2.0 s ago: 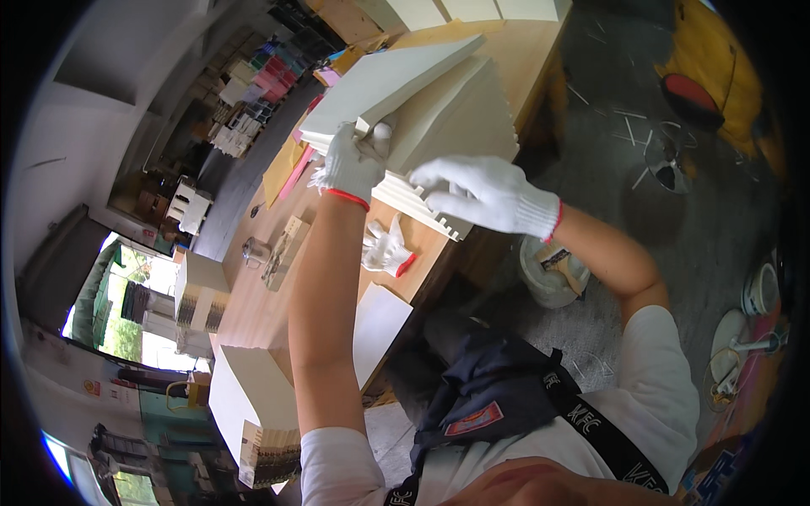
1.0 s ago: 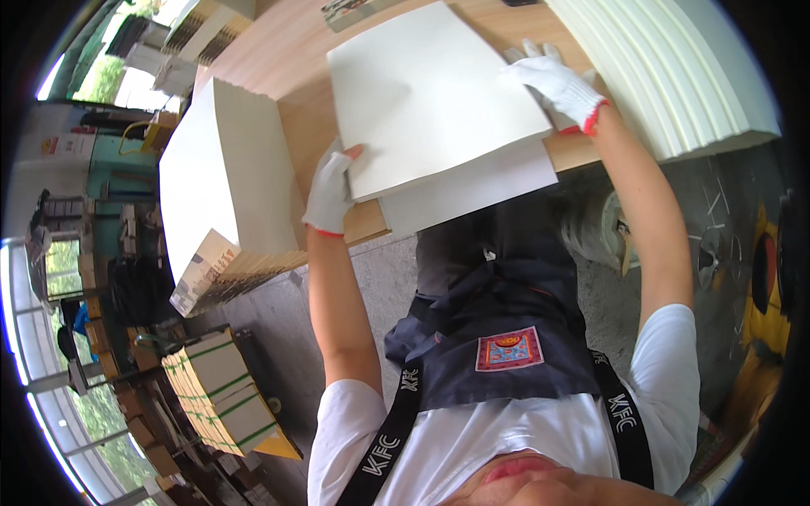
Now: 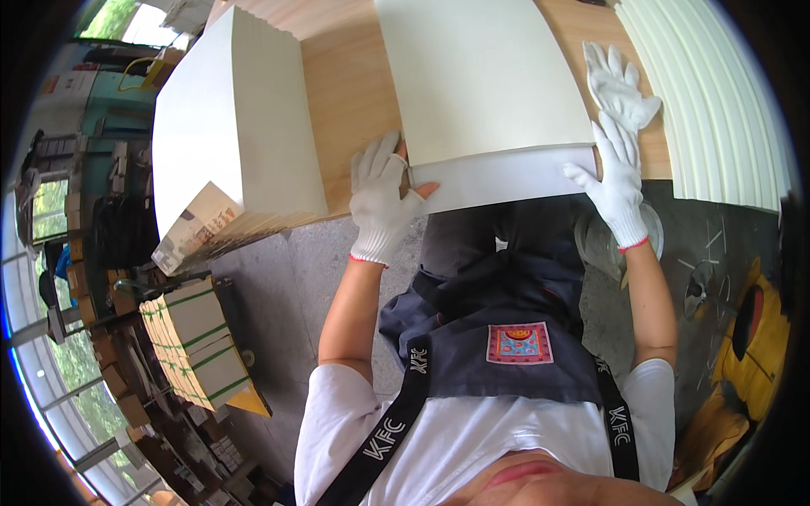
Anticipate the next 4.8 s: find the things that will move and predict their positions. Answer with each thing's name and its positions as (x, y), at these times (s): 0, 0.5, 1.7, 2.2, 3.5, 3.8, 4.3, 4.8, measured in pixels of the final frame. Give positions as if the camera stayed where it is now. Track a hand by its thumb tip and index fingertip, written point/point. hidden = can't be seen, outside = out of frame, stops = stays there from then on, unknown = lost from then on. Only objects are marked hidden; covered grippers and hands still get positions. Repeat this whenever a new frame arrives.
thick white paper pad: (487, 70) (482, 72) (487, 69) (487, 71) (478, 44) stops
printed paper binding strip: (504, 178) (503, 173) (513, 175) (530, 171) (508, 133) stops
left hand: (429, 187)/(405, 142) (424, 185)/(402, 140) (448, 206)/(454, 162) (451, 202)/(477, 186) (447, 135)/(429, 135) (447, 137)/(425, 137) (447, 130)/(471, 70) (444, 132)/(529, 126)

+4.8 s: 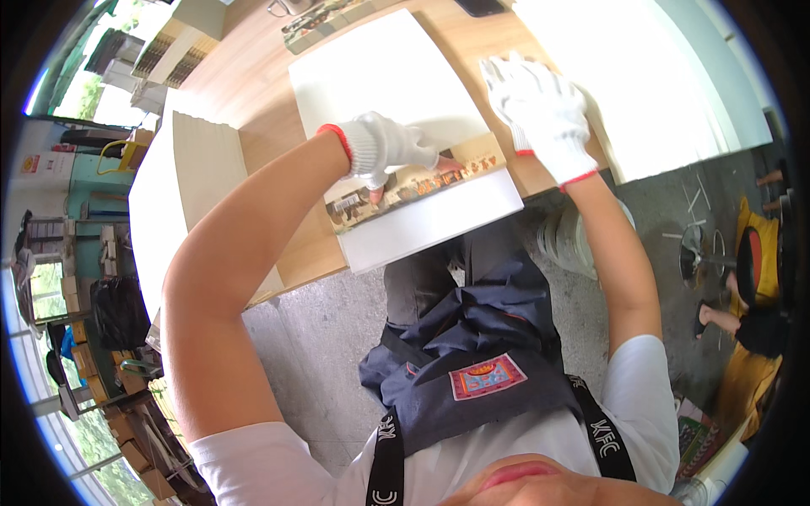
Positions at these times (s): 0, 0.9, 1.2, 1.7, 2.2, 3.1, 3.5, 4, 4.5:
printed paper binding strip: (415, 185) (397, 194) (427, 184) (423, 181) (402, 193) (408, 191) (450, 173) (408, 184) (408, 185)
loose white glove with red cuff: (521, 99) (434, 185) (360, 236) (357, 237) (473, 164) (500, 152) (553, 116) stops
left hand: (368, 194)/(449, 165) (425, 173)/(457, 146) (444, 167)/(454, 146) (402, 175)/(475, 160) (386, 176)/(461, 157) (386, 190)/(435, 160) (434, 194)/(445, 168) (346, 220)/(345, 190) (340, 215)/(349, 206)
right hand: (504, 88)/(506, 75) (469, 191)/(456, 182) (354, 224)/(341, 214) (348, 222)/(346, 214) (494, 179)/(482, 164) (515, 175)/(516, 153) (469, 169)/(464, 142) (484, 142)/(477, 111) (480, 145)/(478, 113)

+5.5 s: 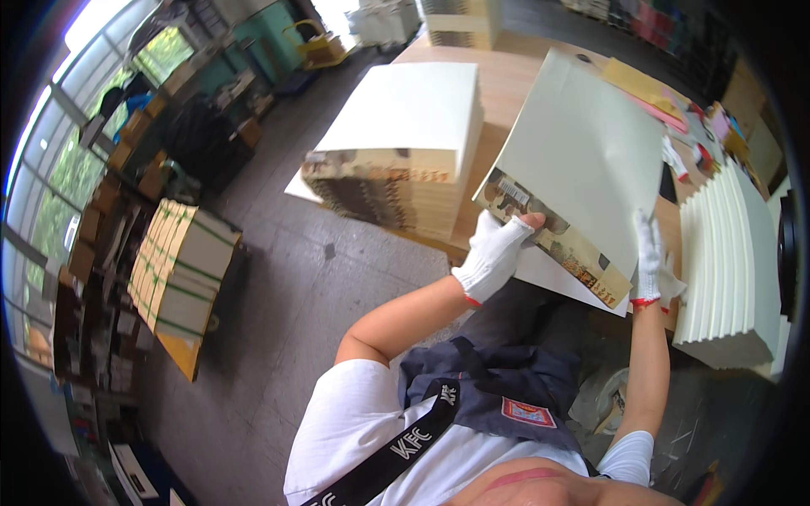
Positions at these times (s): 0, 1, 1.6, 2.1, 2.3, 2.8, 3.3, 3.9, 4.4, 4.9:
thick white paper pad: (582, 164) (401, 110) (435, 134) stops
printed paper binding strip: (554, 237) (389, 161) (394, 166) (394, 166) (394, 166) (394, 166) hidden hidden hidden hidden
wide wooden glue brush: (615, 403) (615, 403) (615, 403) (615, 403) (615, 403) (615, 403) (615, 403) (609, 398) (640, 420) (596, 397)
round white bucket lid: (616, 397) (616, 397) (616, 397) (616, 397) (616, 397) (616, 397) (616, 397) (616, 397) (613, 398) (568, 440)
left hand: (524, 211)/(516, 202) (311, 156)/(313, 163) (673, 273)/(696, 228) (740, 234)/(734, 253) (746, 235)/(738, 259) (738, 257)/(733, 267) (697, 301)/(687, 304) (577, 386)/(572, 385) (582, 395)/(581, 376) (559, 420)/(568, 404)
right hand: (641, 216)/(634, 206) (464, 116)/(476, 121) (554, 262)/(553, 260) (605, 317)/(594, 313) (604, 320)/(593, 318) (621, 337)/(609, 331) (643, 379)/(634, 373) (590, 416)/(604, 414) (627, 438)/(621, 428) (596, 405)/(596, 403)

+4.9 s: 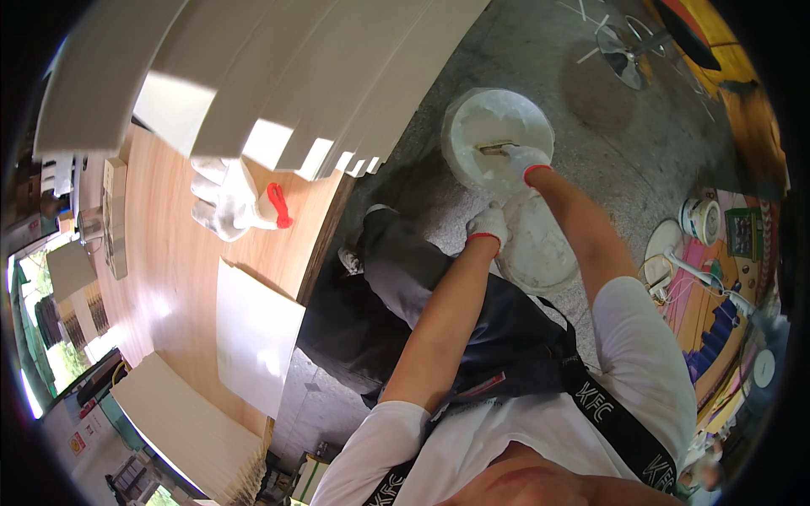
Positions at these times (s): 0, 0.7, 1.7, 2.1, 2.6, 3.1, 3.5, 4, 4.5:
wide wooden glue brush: (496, 149) (536, 153) (616, 71) (512, 63) (500, 48) (489, 140) (486, 166) (526, 154) (544, 142)
round white bucket lid: (538, 243) (543, 239) (510, 149) (501, 146) (496, 144) (550, 233) (536, 251) (547, 241) (536, 226)
left hand: (507, 235)/(491, 210) (506, 234)/(494, 205) (474, 177)/(456, 174) (472, 178)/(460, 174) (471, 176)/(451, 172) (513, 222)/(509, 186) (507, 239)/(504, 220) (509, 235)/(505, 218) (500, 219)/(491, 196)
right hand: (506, 158)/(505, 152) (572, 168)/(557, 167) (622, 147)/(604, 107) (549, 120)/(546, 78) (537, 99)/(541, 56) (513, 164)/(506, 144) (491, 170)/(496, 171) (558, 169)/(542, 162) (586, 188)/(568, 184)

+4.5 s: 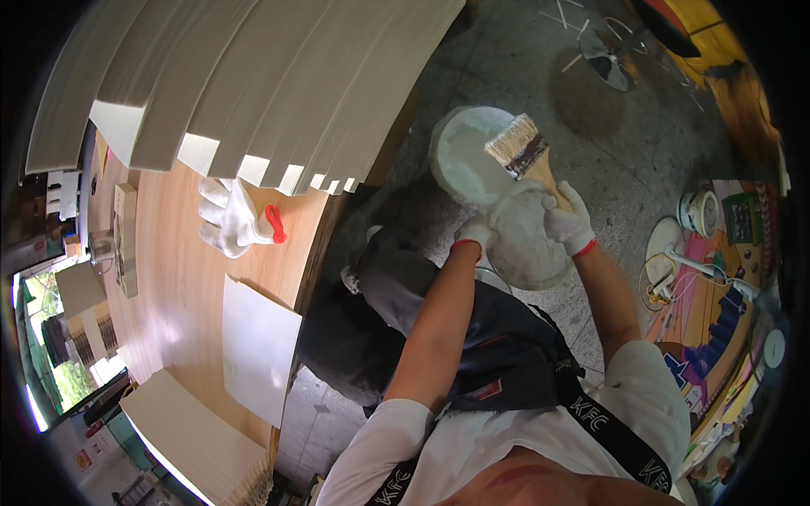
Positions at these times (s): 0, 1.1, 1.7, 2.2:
wide wooden glue brush: (525, 154) (426, 21) (337, 52) (316, 52)
round white bucket lid: (529, 238) (526, 168) stops
right hand: (569, 193)/(550, 192) (428, 125)/(436, 85) (365, 139)/(418, 47) (343, 154)/(383, 56)

